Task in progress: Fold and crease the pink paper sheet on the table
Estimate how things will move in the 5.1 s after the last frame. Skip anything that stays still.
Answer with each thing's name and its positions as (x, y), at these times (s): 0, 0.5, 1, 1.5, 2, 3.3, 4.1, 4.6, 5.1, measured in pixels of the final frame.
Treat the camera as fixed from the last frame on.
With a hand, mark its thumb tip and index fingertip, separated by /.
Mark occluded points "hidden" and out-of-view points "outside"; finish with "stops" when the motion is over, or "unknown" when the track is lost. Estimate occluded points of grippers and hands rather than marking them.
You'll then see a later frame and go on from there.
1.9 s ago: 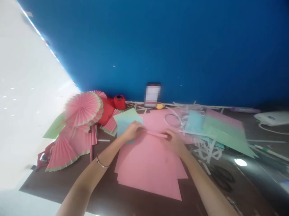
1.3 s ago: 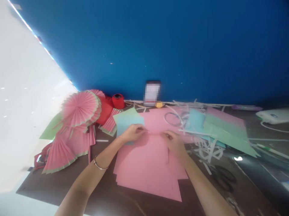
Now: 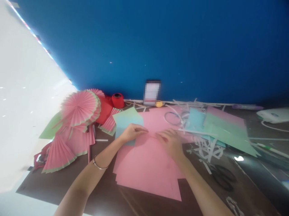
pink paper sheet with green edge: (150, 148) (151, 147) (156, 123) (153, 126) stops
left hand: (147, 132)/(148, 132) (143, 130)/(144, 129) (140, 126)/(143, 126) (142, 133)/(141, 134) (142, 129)/(138, 131) (140, 131)/(148, 131) (138, 128)/(145, 125) (141, 133)/(142, 132) (141, 128)/(142, 129)
right hand: (157, 134)/(156, 136) (162, 135)/(160, 135) (173, 135)/(167, 131) (160, 137)/(156, 138) (161, 132)/(162, 135) (160, 131)/(162, 131) (162, 142)/(160, 131) (164, 138)/(160, 131) (164, 137)/(162, 136)

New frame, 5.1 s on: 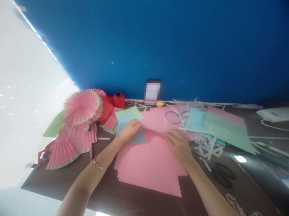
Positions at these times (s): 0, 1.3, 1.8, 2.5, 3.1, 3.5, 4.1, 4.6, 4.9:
pink paper sheet with green edge: (154, 125) (157, 127) (157, 129) (157, 131) (155, 144) (155, 144) (155, 145) (155, 148) (155, 146)
left hand: (142, 127)/(143, 128) (140, 131)/(141, 132) (140, 132)/(138, 135) (146, 130)/(144, 128) (147, 132)/(149, 132) (146, 131)/(148, 132) (149, 133)/(151, 134) (153, 138)/(154, 139) (149, 132)/(148, 133)
right hand: (165, 136)/(162, 134) (170, 137)/(166, 137) (171, 139)/(167, 140) (167, 136)/(166, 138) (168, 136)/(167, 137) (168, 136)/(167, 137) (168, 136)/(166, 136) (160, 140)/(160, 142) (168, 137)/(167, 139)

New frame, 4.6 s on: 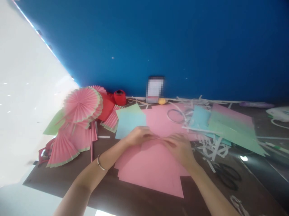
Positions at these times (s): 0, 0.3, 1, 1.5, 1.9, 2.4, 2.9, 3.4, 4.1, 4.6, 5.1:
pink paper sheet with green edge: (157, 148) (157, 145) (163, 125) (158, 127) (159, 127) (161, 125) (161, 126) stops
left hand: (155, 138)/(156, 138) (151, 131)/(149, 132) (143, 129)/(148, 129) (144, 131)/(144, 133) (147, 133)/(144, 133) (144, 125)/(143, 123) (145, 131)/(145, 130) (145, 129)/(142, 130) (145, 128)/(141, 130) (145, 128)/(141, 129) (143, 130)/(150, 131)
right hand: (162, 139)/(162, 141) (171, 136)/(170, 138) (182, 137)/(174, 134) (167, 138)/(162, 137) (168, 136)/(167, 138) (172, 134)/(172, 136) (170, 136)/(169, 138) (172, 134)/(172, 137) (170, 132)/(174, 137) (169, 131)/(173, 137) (171, 133)/(167, 129)

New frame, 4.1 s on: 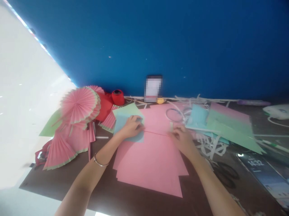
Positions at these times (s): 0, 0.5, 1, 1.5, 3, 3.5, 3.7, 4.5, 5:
pink paper sheet with green edge: (158, 126) (158, 126) (157, 126) (157, 128) (158, 126) (158, 141) (158, 141) (156, 131) (158, 130)
light blue paper square: (128, 128) (128, 128) (128, 128) (126, 135) (129, 141) (127, 142) (127, 142) (128, 141) (127, 144)
left hand: (144, 128)/(140, 130) (144, 128)/(139, 129) (142, 130)/(149, 131) (148, 138)/(152, 131) (144, 130)/(147, 130) (147, 125)/(147, 126) (147, 127)/(147, 127) (142, 130)/(147, 131) (141, 132)/(148, 134)
right hand: (168, 131)/(173, 136) (168, 130)/(172, 136) (169, 133)/(165, 129) (156, 142)/(152, 130) (171, 136)/(166, 137) (174, 135)/(171, 137) (174, 134)/(170, 134) (172, 138)/(166, 137) (175, 141)/(168, 142)

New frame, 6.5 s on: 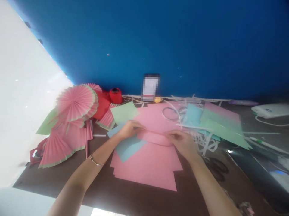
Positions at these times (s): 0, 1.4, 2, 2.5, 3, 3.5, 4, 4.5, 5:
pink paper sheet with green edge: (155, 136) (154, 136) (156, 138) (158, 141) (159, 129) (155, 130) (154, 130) stops
light blue paper square: (126, 143) (124, 140) (126, 143) (125, 149) stops
left hand: (144, 129)/(146, 129) (149, 133)/(149, 135) (149, 133)/(150, 133) (150, 131)/(149, 131) (143, 130)/(147, 131) (142, 131)/(143, 131) (143, 127)/(139, 130) stops
right hand: (166, 134)/(166, 135) (160, 137)/(159, 133) (164, 137)/(161, 138) (173, 137)/(173, 139) (173, 136)/(170, 136) (163, 136)/(159, 137) (164, 132)/(165, 134) (163, 130)/(167, 135) (162, 129)/(169, 136)

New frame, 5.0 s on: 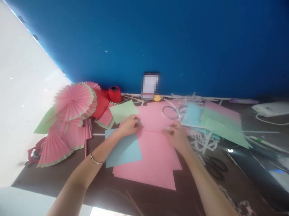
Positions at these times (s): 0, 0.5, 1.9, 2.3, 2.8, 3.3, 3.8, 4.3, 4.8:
pink paper sheet with green edge: (153, 127) (153, 127) (155, 129) (154, 129) (154, 134) (154, 130) (155, 129) (156, 131) (155, 132)
left hand: (142, 127)/(137, 128) (141, 127)/(139, 125) (141, 127)/(143, 127) (141, 128)/(143, 128) (142, 125)/(143, 127) (141, 128)/(143, 127) (139, 127)/(144, 127) (137, 128)/(142, 129) (138, 129)/(138, 133)
right hand: (162, 128)/(169, 135) (162, 129)/(167, 133) (168, 136)/(163, 128) (167, 136)/(161, 130) (166, 133)/(165, 134) (166, 134)/(163, 135) (169, 135)/(162, 133) (172, 136)/(164, 135) (173, 138)/(166, 140)

